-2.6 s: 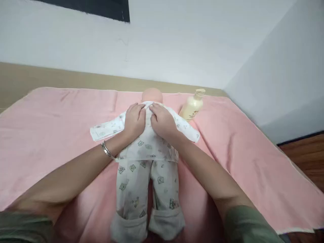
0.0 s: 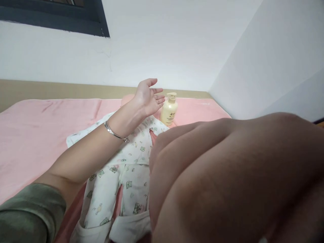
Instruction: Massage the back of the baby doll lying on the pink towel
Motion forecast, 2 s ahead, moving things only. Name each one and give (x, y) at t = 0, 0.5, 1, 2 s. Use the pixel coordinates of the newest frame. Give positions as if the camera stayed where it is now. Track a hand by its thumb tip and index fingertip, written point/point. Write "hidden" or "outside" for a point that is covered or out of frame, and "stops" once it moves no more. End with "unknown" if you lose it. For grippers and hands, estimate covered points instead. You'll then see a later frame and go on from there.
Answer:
left hand: (155, 78)/(165, 89) (157, 82)/(165, 92) (155, 80)/(164, 89) (95, 75)/(116, 78)

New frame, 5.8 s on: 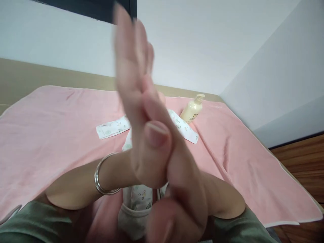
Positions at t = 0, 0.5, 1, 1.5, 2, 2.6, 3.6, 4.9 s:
baby doll in white printed pajamas: (139, 192) (139, 192) (139, 192) (151, 147) (152, 147) (151, 150) stops

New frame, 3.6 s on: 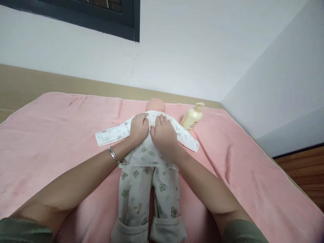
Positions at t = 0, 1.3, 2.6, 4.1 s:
left hand: (145, 119)/(151, 117) (151, 122)/(148, 116) stops
right hand: (152, 127)/(156, 116) (157, 124)/(157, 116) (154, 128)/(155, 121) (156, 121)/(156, 114)

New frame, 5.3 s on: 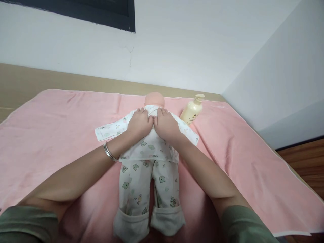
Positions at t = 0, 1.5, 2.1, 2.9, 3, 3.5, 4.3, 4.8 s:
left hand: (149, 115)/(148, 117) (148, 110)/(149, 116) (149, 112)/(148, 111) (149, 114)/(147, 106) stops
right hand: (154, 117)/(157, 109) (151, 120)/(151, 114) (153, 118)/(154, 113) (151, 121)/(151, 116) (151, 121)/(151, 116) (156, 115)/(158, 111) (154, 122)/(155, 114) (153, 119)/(155, 114)

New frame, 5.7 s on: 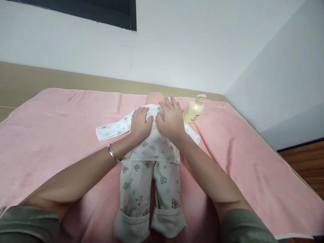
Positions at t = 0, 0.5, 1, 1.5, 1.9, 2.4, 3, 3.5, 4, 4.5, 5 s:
left hand: (150, 114)/(150, 109) (149, 115)/(149, 109) (151, 116)/(148, 109) (153, 115)/(149, 110) (152, 116)/(149, 110) (152, 115)/(151, 113) (150, 115)/(148, 111) (150, 115)/(150, 115) (150, 114)/(149, 109) (151, 114)/(151, 113) (151, 114)/(149, 115)
right hand: (161, 113)/(157, 106) (156, 116)/(160, 106) (156, 114)/(161, 112) (157, 114)/(161, 117) (157, 116)/(160, 117) (156, 114)/(159, 115) (156, 117)/(157, 117) (155, 116)/(157, 114) (157, 114)/(156, 112) (156, 113)/(157, 111) (157, 115)/(159, 115)

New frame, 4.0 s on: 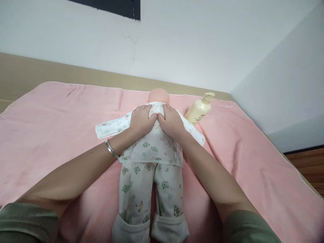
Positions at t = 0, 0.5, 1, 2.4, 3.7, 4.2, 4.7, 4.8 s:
left hand: (153, 112)/(152, 107) (154, 113)/(154, 111) (154, 113)/(152, 113) (153, 112)/(152, 111) unknown
right hand: (160, 112)/(160, 110) (160, 112)/(161, 109) (160, 113)/(163, 114) (159, 115)/(159, 115) (163, 122)/(155, 117) (164, 112)/(161, 97) (160, 114)/(155, 104) (158, 115)/(154, 109)

